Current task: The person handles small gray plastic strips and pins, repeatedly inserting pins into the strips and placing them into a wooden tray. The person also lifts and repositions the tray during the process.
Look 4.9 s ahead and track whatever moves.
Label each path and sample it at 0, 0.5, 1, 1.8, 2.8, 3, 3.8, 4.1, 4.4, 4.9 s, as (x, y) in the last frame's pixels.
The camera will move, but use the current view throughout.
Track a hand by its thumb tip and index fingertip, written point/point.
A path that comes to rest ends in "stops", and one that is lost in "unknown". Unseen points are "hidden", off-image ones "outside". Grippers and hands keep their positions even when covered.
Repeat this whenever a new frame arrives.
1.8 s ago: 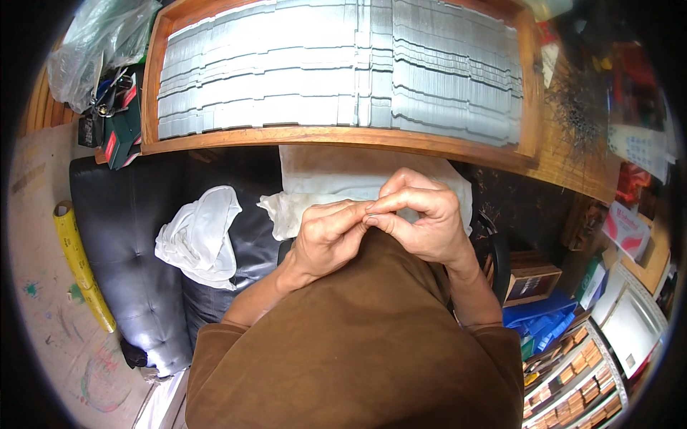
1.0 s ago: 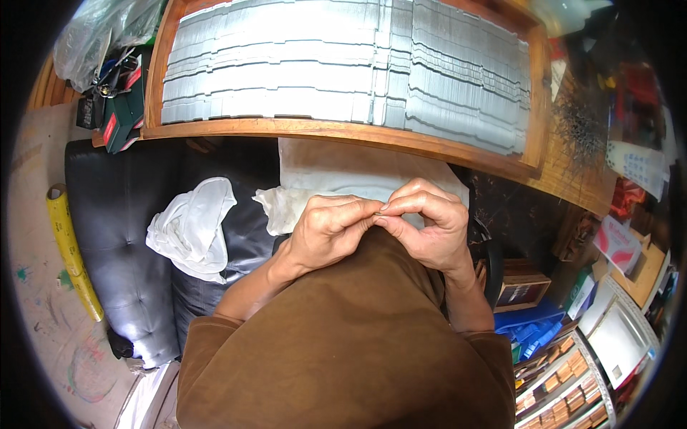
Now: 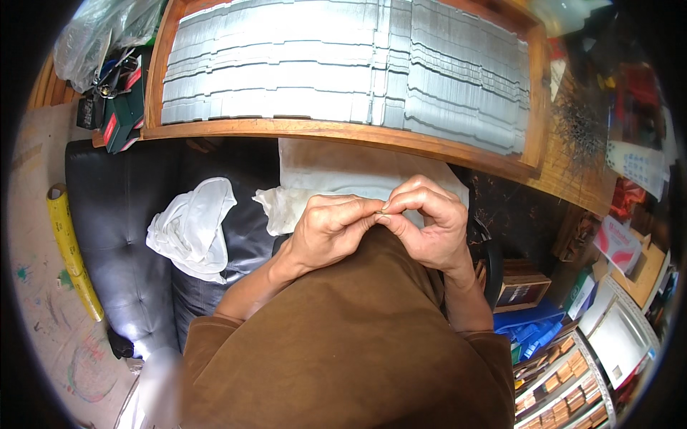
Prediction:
bunch of thin gray metal needle strips: (380, 212) (374, 209) (375, 208) (379, 224) (373, 225) (374, 221) (410, 186) (404, 213) (368, 214) (367, 216)
left hand: (378, 218)/(386, 205) (375, 214)/(382, 202) (381, 211)/(388, 199) (389, 217)/(394, 210) (387, 213)/(393, 209) (386, 206)/(390, 209) (403, 182)/(438, 171) (389, 208)/(419, 193) (368, 218)/(379, 207) (372, 221)/(380, 210)
right hand: (382, 216)/(391, 210) (378, 212)/(386, 205) (505, 211)/(511, 211) (388, 195)/(388, 188) (382, 186)/(379, 183) (385, 184)/(378, 181) (409, 197)/(430, 184) (399, 215)/(414, 197) (371, 218)/(374, 206) (372, 218)/(377, 212)

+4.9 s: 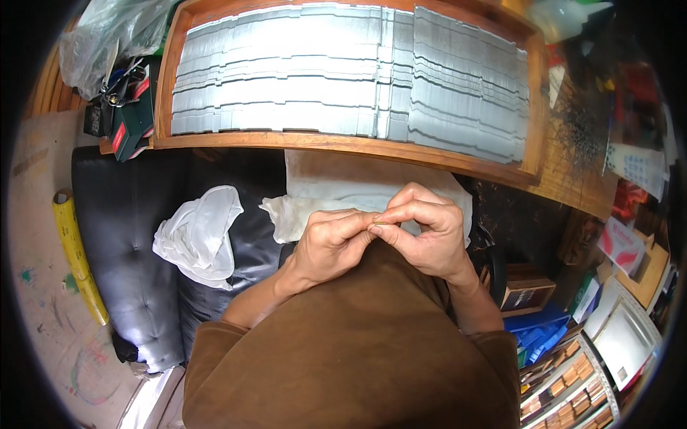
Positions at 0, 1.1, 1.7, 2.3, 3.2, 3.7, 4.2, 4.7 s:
left hand: (378, 229)/(385, 219) (371, 223)/(379, 215) (371, 221)/(378, 212) (372, 218)/(378, 209) (373, 219)/(375, 210) (376, 222)/(377, 210) (376, 216)/(380, 204) (372, 214)/(381, 206)
right hand: (377, 227)/(382, 221) (373, 227)/(380, 222) (370, 222)/(378, 217) (371, 221)/(379, 212) (372, 219)/(383, 213) (376, 217)/(386, 213) (395, 214)/(402, 212) (554, 230)/(563, 229)

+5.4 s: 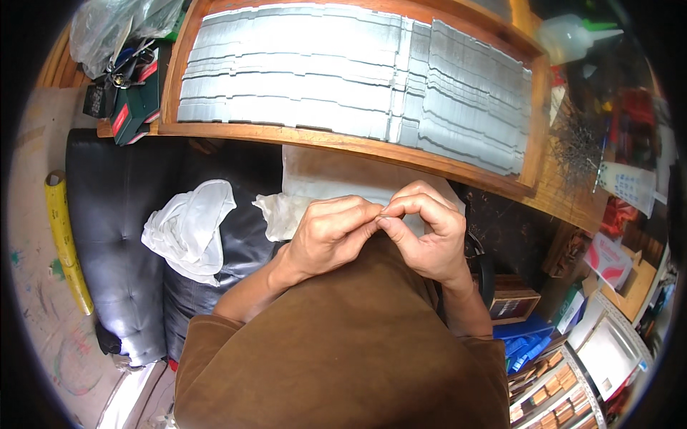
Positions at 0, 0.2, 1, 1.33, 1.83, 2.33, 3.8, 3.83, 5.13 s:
bunch of thin gray metal needle strips: (380, 217) (388, 209) (371, 211) (375, 211) (371, 238) (371, 239) (373, 214) (373, 214) (380, 212)
right hand: (383, 218)/(390, 212) (391, 200)/(395, 194) (376, 211)/(381, 206) (375, 213)/(378, 209) (378, 210)/(377, 207) (377, 209)/(377, 205) (372, 221)/(380, 212) (372, 221)/(380, 212) (381, 213)/(391, 210)

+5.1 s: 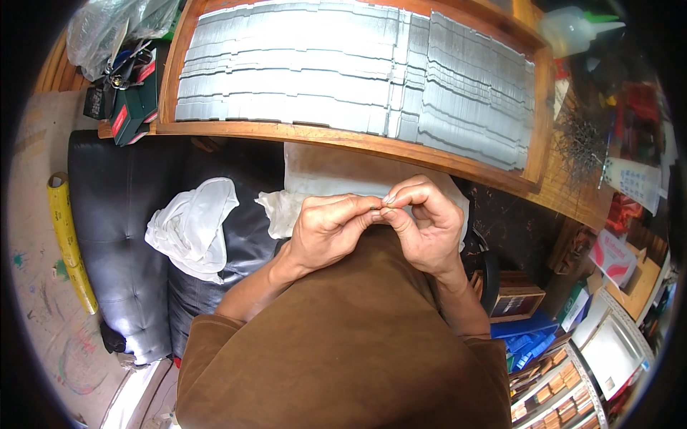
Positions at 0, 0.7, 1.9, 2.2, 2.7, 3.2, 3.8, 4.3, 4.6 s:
bunch of thin gray metal needle strips: (381, 208) (381, 206) (383, 207) (395, 212) (490, 213) (410, 229) (405, 215) (398, 237) (399, 237)
left hand: (378, 215)/(382, 204) (386, 206)/(392, 199) (380, 182)/(386, 181) (408, 209)/(408, 199) (441, 219)/(445, 199) (413, 181)/(421, 196) (416, 197)/(415, 198) (411, 227)/(414, 229) (411, 231)/(412, 235)
right hand: (382, 210)/(392, 206) (619, 206)/(620, 198) (399, 270)/(401, 260) (407, 252)/(415, 248) (464, 237)/(473, 243) (403, 268)/(417, 268) (397, 255)/(411, 249) (416, 200)/(407, 204) (415, 205)/(410, 206)

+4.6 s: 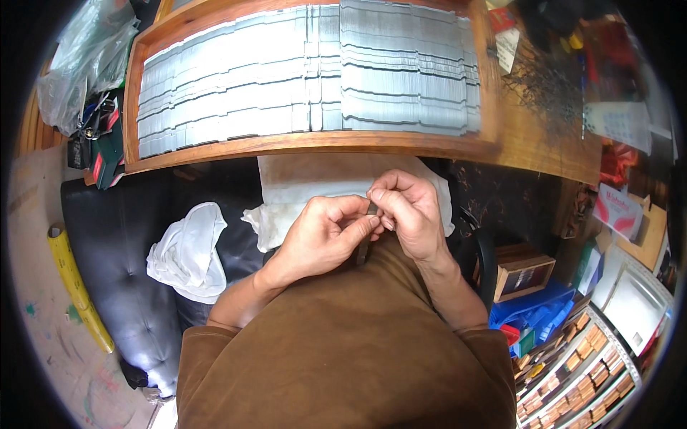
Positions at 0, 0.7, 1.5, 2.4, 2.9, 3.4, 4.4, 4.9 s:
bunch of thin gray metal needle strips: (367, 230) (356, 219) (351, 235) (346, 238) (346, 239) (347, 239) (347, 239) (346, 232)
left hand: (378, 221)/(381, 225) (362, 199)/(369, 203) (359, 215)/(366, 215) (350, 219)/(358, 219) (350, 219)/(358, 219) (352, 219)/(358, 219) (353, 219)/(357, 223) (349, 215)/(357, 213)
right hand: (378, 194)/(373, 196) (360, 185)/(354, 180) (357, 196)/(351, 195) (352, 203)/(350, 186) (354, 204)/(354, 187) (355, 204)/(357, 185) (358, 198)/(357, 203) (547, 163)/(536, 178)

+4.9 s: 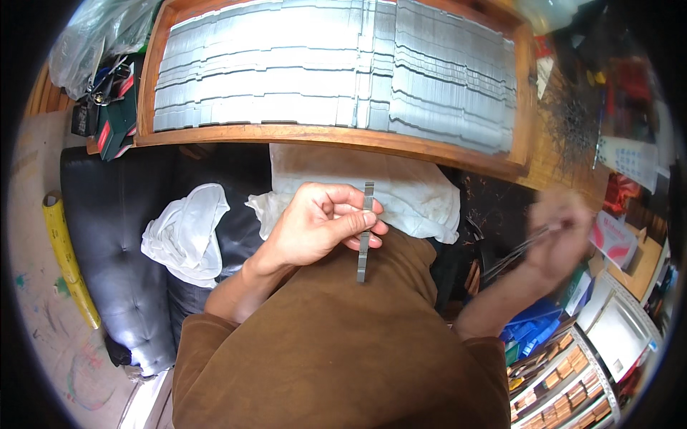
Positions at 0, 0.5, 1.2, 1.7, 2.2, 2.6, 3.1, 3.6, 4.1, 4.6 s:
bunch of thin gray metal needle strips: (365, 232) (371, 239) (371, 241) (371, 243) (374, 241) (374, 243) (375, 243) (369, 235) (373, 243) (371, 215)
left hand: (370, 215)/(377, 213) (379, 221)/(386, 219) (378, 224)/(385, 222) (380, 225)/(386, 225) (379, 223)/(387, 220) (379, 225)/(386, 223) (380, 224)/(388, 222) (377, 217)/(385, 213) (380, 225)/(387, 222) (382, 193)/(386, 197)
right hand: (561, 187)/(549, 199) (391, 200)/(389, 205) (378, 204)/(378, 190) (379, 204)/(380, 193) (384, 201)/(382, 192) (380, 201)/(378, 203) (382, 200)/(381, 202) (612, 188)/(604, 194) (382, 203)/(378, 205) (381, 180)/(373, 175)

